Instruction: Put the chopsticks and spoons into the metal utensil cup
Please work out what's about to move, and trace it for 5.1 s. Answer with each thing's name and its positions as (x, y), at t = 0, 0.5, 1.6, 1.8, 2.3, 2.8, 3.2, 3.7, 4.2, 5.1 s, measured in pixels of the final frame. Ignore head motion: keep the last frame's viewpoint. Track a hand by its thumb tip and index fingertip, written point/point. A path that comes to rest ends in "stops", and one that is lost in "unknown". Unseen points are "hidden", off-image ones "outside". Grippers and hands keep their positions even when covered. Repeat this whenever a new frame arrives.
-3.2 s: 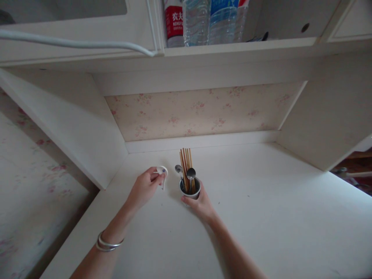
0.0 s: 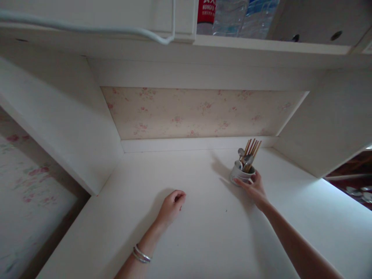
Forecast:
right hand: (236, 178)/(249, 167) (226, 200)/(229, 192) (183, 200)/(179, 196) (182, 200)/(179, 195) (182, 200)/(179, 196) (182, 200)/(179, 195) (182, 199)/(179, 195) (184, 196)/(180, 196) (184, 197)/(180, 197) (228, 178)/(236, 180)

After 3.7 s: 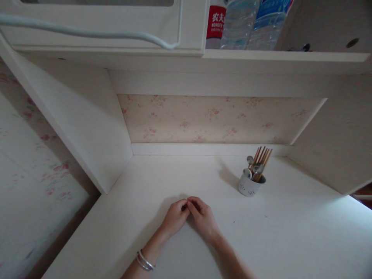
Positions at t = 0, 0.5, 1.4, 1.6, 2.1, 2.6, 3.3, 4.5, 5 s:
perforated metal utensil cup: (251, 184) (251, 184) (251, 184) (251, 184) (252, 184) (233, 182) (181, 223) (184, 227) (184, 225)
white ceramic spoon: (248, 173) (248, 173) (248, 173) (248, 173) (248, 174) (229, 171) hidden (166, 194) (162, 179)
bunch of chopsticks and spoons: (259, 163) (259, 163) (259, 163) (259, 163) (259, 164) (236, 160) (163, 193) (164, 195) (164, 187)
left hand: (191, 207)/(195, 207) (190, 208)/(195, 208) (192, 206)/(194, 210) (193, 206)/(194, 210) (192, 205)/(193, 208) (188, 198)/(186, 193) (158, 184)/(169, 185) (163, 184)/(169, 187) (168, 181)/(166, 182)
right hand: (189, 202)/(185, 202) (189, 202)/(185, 202) (235, 186)/(244, 190) (245, 185)/(266, 191) (241, 182)/(268, 183) (222, 185)/(230, 179) (187, 211)/(179, 217) stops

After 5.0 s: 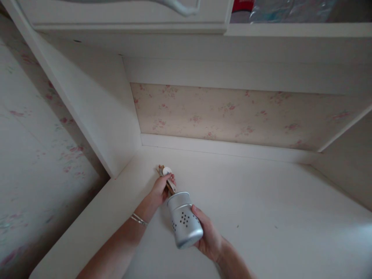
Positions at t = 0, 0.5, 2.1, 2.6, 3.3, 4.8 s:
perforated metal utensil cup: (184, 220) (182, 222) (181, 227) (181, 227) (181, 227) (212, 187)
bunch of chopsticks and spoons: (168, 180) (150, 167) hidden (158, 162) stops
left hand: (173, 174)/(171, 175) (156, 155)/(152, 154) unknown
right hand: (191, 205)/(180, 214) (190, 209)/(176, 216) (187, 219)/(175, 214) (187, 220)/(175, 212) (187, 221)/(175, 213) (210, 189)/(214, 185)

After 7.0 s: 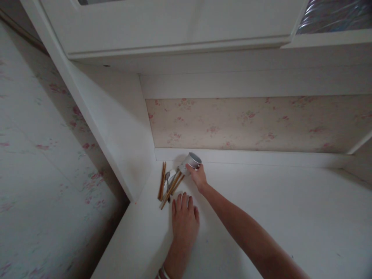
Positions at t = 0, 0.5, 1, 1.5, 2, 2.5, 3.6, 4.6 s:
perforated metal utensil cup: (190, 164) (200, 163) stops
left hand: (193, 207)/(193, 197) (193, 207)/(190, 198) (197, 210)/(200, 203) (250, 246)/(248, 241) (249, 244)/(246, 251) stops
right hand: (188, 165)/(194, 163) (195, 169)/(204, 159) (220, 206)/(217, 207) (232, 249)/(221, 249) (232, 247)/(221, 244) (232, 249)/(220, 246) stops

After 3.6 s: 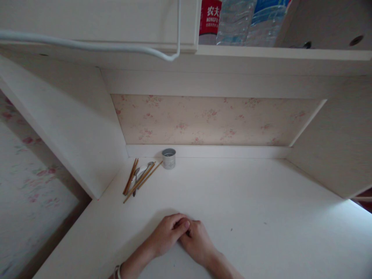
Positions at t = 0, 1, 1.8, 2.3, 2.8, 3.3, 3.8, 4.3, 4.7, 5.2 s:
perforated metal utensil cup: (169, 158) (169, 158) (169, 158) (169, 158) (169, 158) (169, 158) (169, 158) (168, 162) (172, 177) (194, 206)
bunch of chopsticks and spoons: (138, 179) (138, 179) (138, 179) (142, 174) (142, 180) (137, 213) (135, 221) (131, 228) (131, 234) (131, 234)
left hand: (190, 223)/(191, 229) (191, 222)/(190, 230) (191, 223)/(192, 229) (151, 171)/(151, 167) (151, 178)/(149, 173) (145, 217)/(147, 205) (146, 216)/(146, 205) (138, 211)/(140, 205) (131, 208)/(131, 205) (126, 211)/(127, 207)
right hand: (181, 230)/(172, 227) (182, 231)/(172, 227) (182, 231)/(172, 228) (177, 225)/(176, 234) (178, 224)/(177, 233) (176, 222)/(175, 232) (167, 178)/(170, 166) (169, 161)/(170, 161) (178, 178)/(177, 178) (200, 212)/(198, 208)

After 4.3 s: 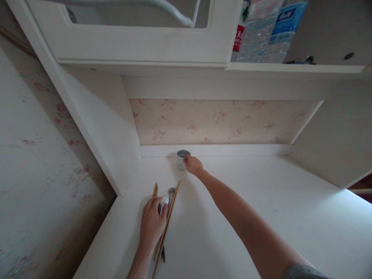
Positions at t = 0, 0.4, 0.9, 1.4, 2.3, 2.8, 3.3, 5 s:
perforated metal utensil cup: (183, 160) (192, 173) (215, 197) stops
wooden chopstick: hidden (152, 211) (151, 215) (150, 215) (157, 180) (209, 163) (212, 176) (216, 174)
left hand: (165, 204)/(164, 199) (158, 201)/(156, 199) (152, 204)/(150, 202) (152, 206)/(150, 205) (160, 179)/(156, 185) (212, 165)/(210, 163) (213, 181)/(213, 180) (224, 208)/(213, 189)
right hand: (185, 159)/(185, 159) (199, 173)/(198, 173) (223, 201)/(219, 198) (222, 205)/(219, 195) (230, 202)/(227, 198) (229, 201)/(226, 197) (226, 201)/(223, 203) (147, 230)/(147, 221)

